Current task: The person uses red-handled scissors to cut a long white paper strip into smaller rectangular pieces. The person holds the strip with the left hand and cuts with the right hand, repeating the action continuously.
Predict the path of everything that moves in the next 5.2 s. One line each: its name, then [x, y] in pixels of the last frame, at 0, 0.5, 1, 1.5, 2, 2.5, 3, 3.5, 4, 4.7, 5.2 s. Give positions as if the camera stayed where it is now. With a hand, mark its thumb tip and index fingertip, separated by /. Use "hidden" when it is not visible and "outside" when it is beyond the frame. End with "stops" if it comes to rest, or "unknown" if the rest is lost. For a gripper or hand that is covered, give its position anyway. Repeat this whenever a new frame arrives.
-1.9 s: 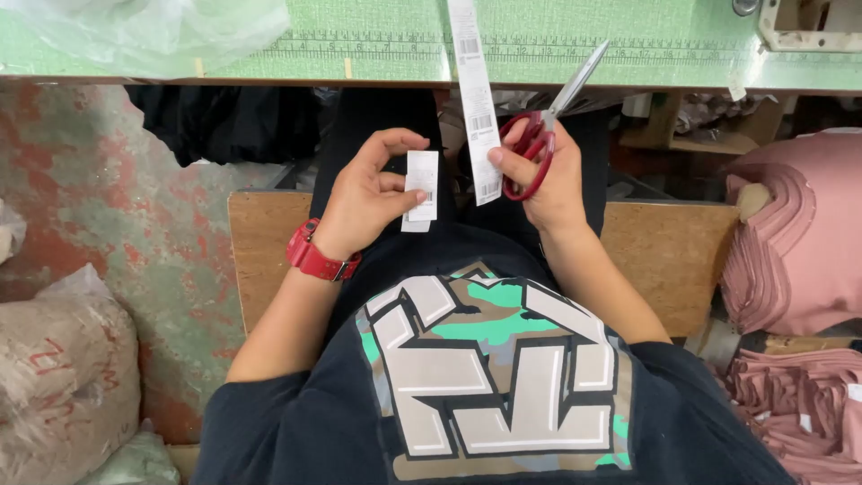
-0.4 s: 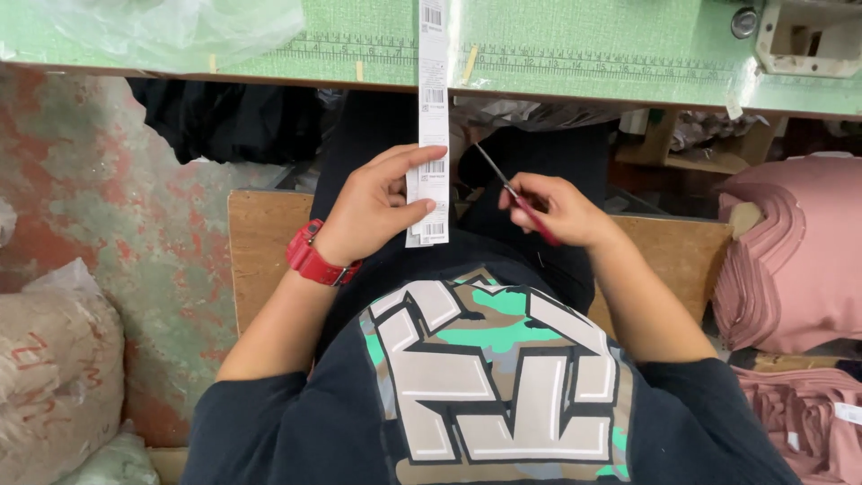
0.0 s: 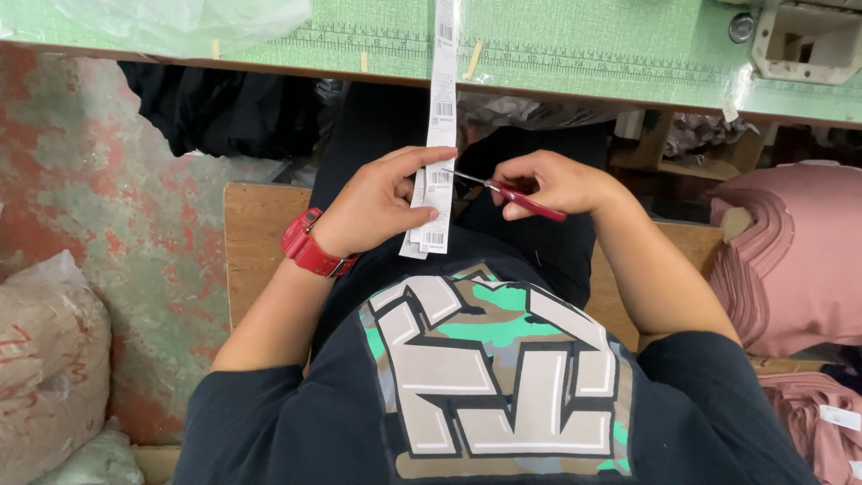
red-handled scissors: [501, 190] [496, 206] [492, 207] [491, 210] [489, 209] [520, 142] [556, 130] [604, 129] [603, 136] [650, 149] [621, 156]
long white label strip: [442, 124] [449, 131] [448, 134] [448, 136] [449, 135] [456, 132] [499, 102] [546, 91] [537, 96] [578, 87] [562, 92]
stack of cut white labels: [414, 232] [407, 239] [406, 241] [406, 243] [408, 243] [431, 237] [429, 202] [423, 159] [427, 154] hidden hidden
left hand: [429, 213]/[453, 153] [425, 221]/[453, 161] [426, 222]/[454, 162] [426, 222]/[454, 163] [427, 223]/[455, 163] [439, 223]/[467, 163] [426, 200]/[408, 108] [415, 159]/[366, 85] [420, 154]/[374, 88] [541, 126]/[564, 117] [493, 126]/[488, 123]
right hand: [498, 215]/[494, 202] [498, 233]/[491, 220] [493, 234]/[488, 222] [490, 234]/[487, 223] [489, 234]/[489, 223] [480, 174]/[489, 157] [501, 155]/[527, 139] [540, 152]/[568, 143] [543, 158]/[569, 149] [589, 159]/[615, 152] [564, 170]/[588, 163]

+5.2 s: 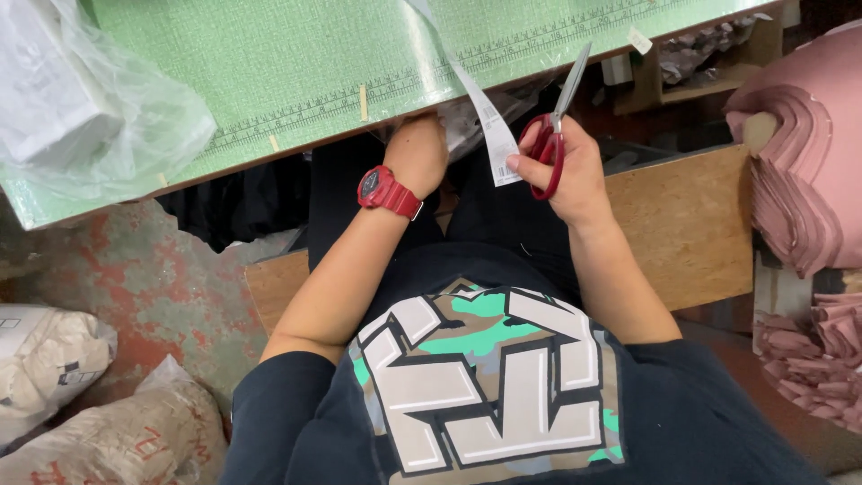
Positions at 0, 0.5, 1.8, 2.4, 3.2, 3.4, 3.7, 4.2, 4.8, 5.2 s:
red-handled scissors: [555, 125] [491, 184] [438, 232] [435, 231] [434, 230] [435, 228] [440, 149] [428, 175] [422, 208] [460, 224]
long white label strip: [473, 89] [394, 124] [357, 177] [361, 176] [363, 176] [362, 172] [360, 148] [365, 147] [351, 156] [349, 177]
stack of cut white labels: hidden hidden hidden hidden hidden hidden [379, 258] [369, 228] hidden hidden
left hand: [443, 137]/[438, 136] [417, 189]/[380, 154] [372, 253]/[367, 202] [373, 252]/[370, 202] [375, 253]/[372, 203] [375, 252]/[372, 202] [384, 250]/[382, 200] [377, 220]/[351, 175] [385, 228]/[356, 176] [368, 251]/[361, 200]
right hand: [505, 158]/[526, 143] [456, 224]/[468, 203] [450, 267]/[445, 244] [445, 263]/[442, 242] [441, 260]/[445, 242] [443, 256]/[446, 240] [412, 194]/[419, 173] [398, 232]/[411, 199] [409, 240]/[415, 220] [459, 247]/[460, 234]

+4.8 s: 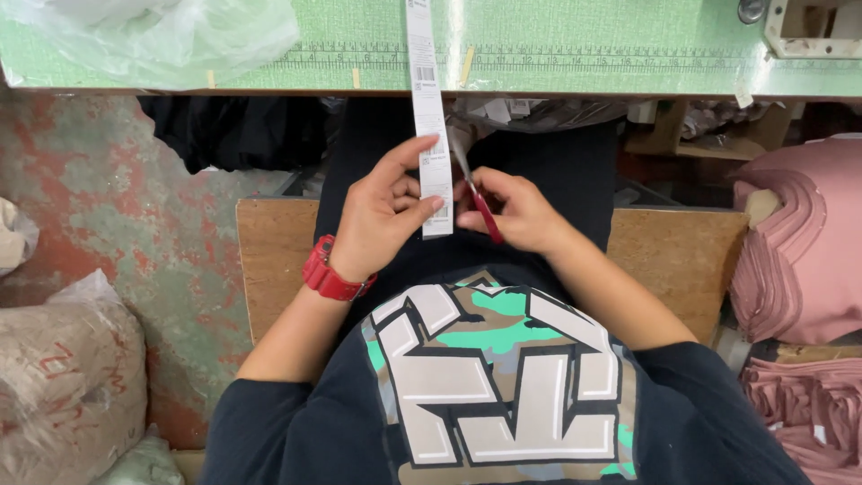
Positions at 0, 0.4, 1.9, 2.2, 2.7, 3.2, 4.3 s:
red-handled scissors: [473, 191] [502, 218] [480, 204] [503, 153] [489, 169] [480, 181] [477, 199]
long white label strip: [428, 116] [419, 138] [427, 146] [430, 114] [432, 121] [434, 120] [420, 136]
stack of cut white labels: hidden hidden hidden [421, 234] [414, 203] [430, 223] [411, 246]
left hand: [438, 202]/[427, 138] [415, 222]/[426, 166] [415, 230]/[430, 172] [419, 229]/[436, 172] [418, 197]/[413, 146] [435, 199]/[425, 153] [411, 228]/[429, 167]
right hand: [452, 220]/[460, 202] [499, 242]/[495, 227] [482, 236]/[481, 216] [471, 195]/[474, 171] [446, 210]/[463, 185] [441, 208]/[459, 190] [478, 229]/[471, 206]

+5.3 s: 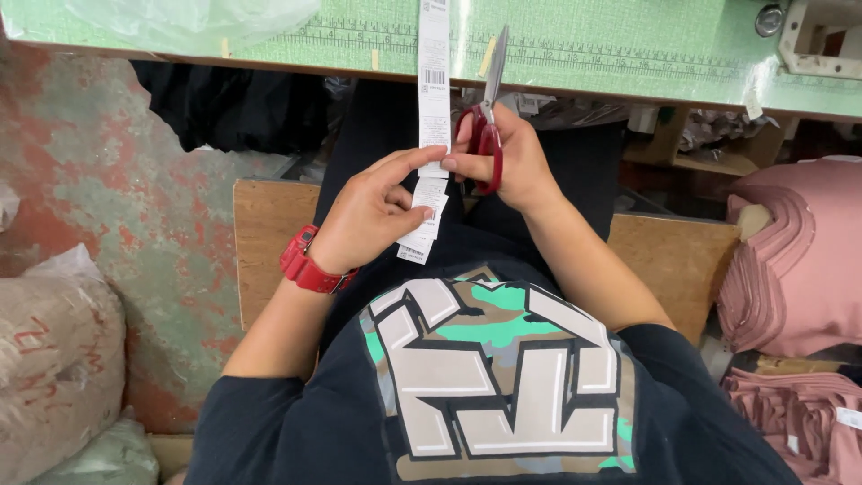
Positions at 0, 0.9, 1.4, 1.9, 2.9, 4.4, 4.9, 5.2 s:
red-handled scissors: [486, 116] [479, 178] [497, 194] [488, 184] [500, 103] [509, 192] [487, 186] [484, 185]
long white label strip: [434, 89] [448, 114] [436, 121] [437, 121] [440, 90] [444, 126] stops
left hand: [423, 212]/[441, 150] [431, 192]/[433, 150] [420, 209]/[437, 141] [418, 213]/[440, 149] [426, 213]/[449, 154] [423, 204]/[446, 150] stops
right hand: [441, 164]/[458, 138] [448, 207]/[458, 186] [491, 225]/[484, 196] [490, 216]/[489, 192] [466, 140]/[475, 126] [504, 219]/[510, 202] [488, 219]/[491, 195] [486, 218]/[492, 195]

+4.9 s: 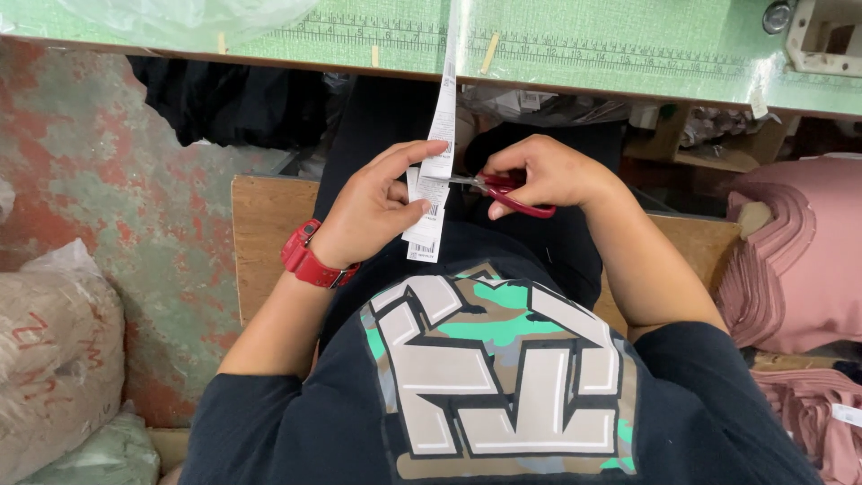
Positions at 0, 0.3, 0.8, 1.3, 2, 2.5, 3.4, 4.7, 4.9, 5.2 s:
red-handled scissors: [488, 185] [485, 183] [510, 145] [492, 165] [509, 187] [497, 192] [498, 129] [513, 186] [515, 187] [504, 171]
long white label strip: [443, 124] [443, 124] [448, 87] [454, 102] [448, 119] [454, 123] [464, 64] [442, 83] [448, 87] [452, 87]
stack of cut white labels: [420, 220] [419, 220] [425, 215] [424, 192] [429, 218] [429, 225] [442, 211] [427, 204] stops
left hand: [421, 205]/[443, 149] [419, 206]/[443, 150] [419, 206]/[442, 150] [420, 188]/[433, 144] [429, 200]/[448, 156] [429, 209]/[452, 159] [440, 209]/[467, 156] [426, 190]/[439, 136] [427, 193]/[447, 139] [426, 198]/[449, 140]
right hand: [489, 218]/[492, 193] [487, 216]/[493, 194] [483, 181]/[485, 157] [451, 201]/[468, 175] [497, 213]/[500, 193] [497, 223]/[499, 200] [455, 167]/[470, 139] [502, 210]/[504, 192] [507, 209]/[504, 194] [497, 199]/[494, 179]

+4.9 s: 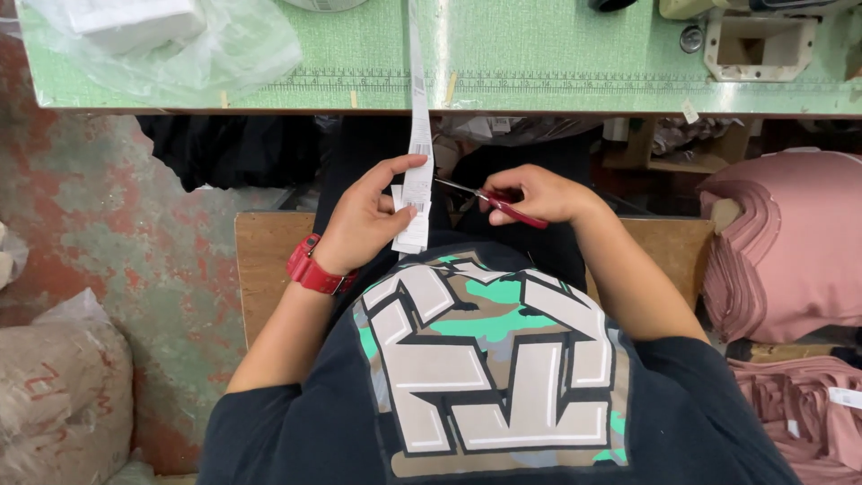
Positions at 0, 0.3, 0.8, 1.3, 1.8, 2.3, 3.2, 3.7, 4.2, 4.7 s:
red-handled scissors: [490, 201] [479, 187] [471, 185] [474, 125] [470, 165] [461, 190] [474, 201] [472, 201] [491, 202] [478, 208]
long white label strip: [419, 119] [423, 118] [420, 118] [420, 93] [425, 116] [432, 125] [422, 135] [420, 111] stops
left hand: [409, 211]/[422, 162] [409, 216]/[424, 163] [407, 216]/[422, 163] [409, 215]/[426, 162] [409, 202]/[411, 155] [420, 206]/[418, 169] [406, 230]/[423, 178] stops
right hand: [484, 220]/[482, 208] [474, 212]/[472, 195] [470, 213]/[470, 195] [444, 167]/[453, 148] [435, 208]/[450, 183] [431, 212]/[445, 194] [472, 227]/[469, 210] [474, 228]/[474, 211] [486, 231]/[481, 213] [474, 232]/[483, 215]

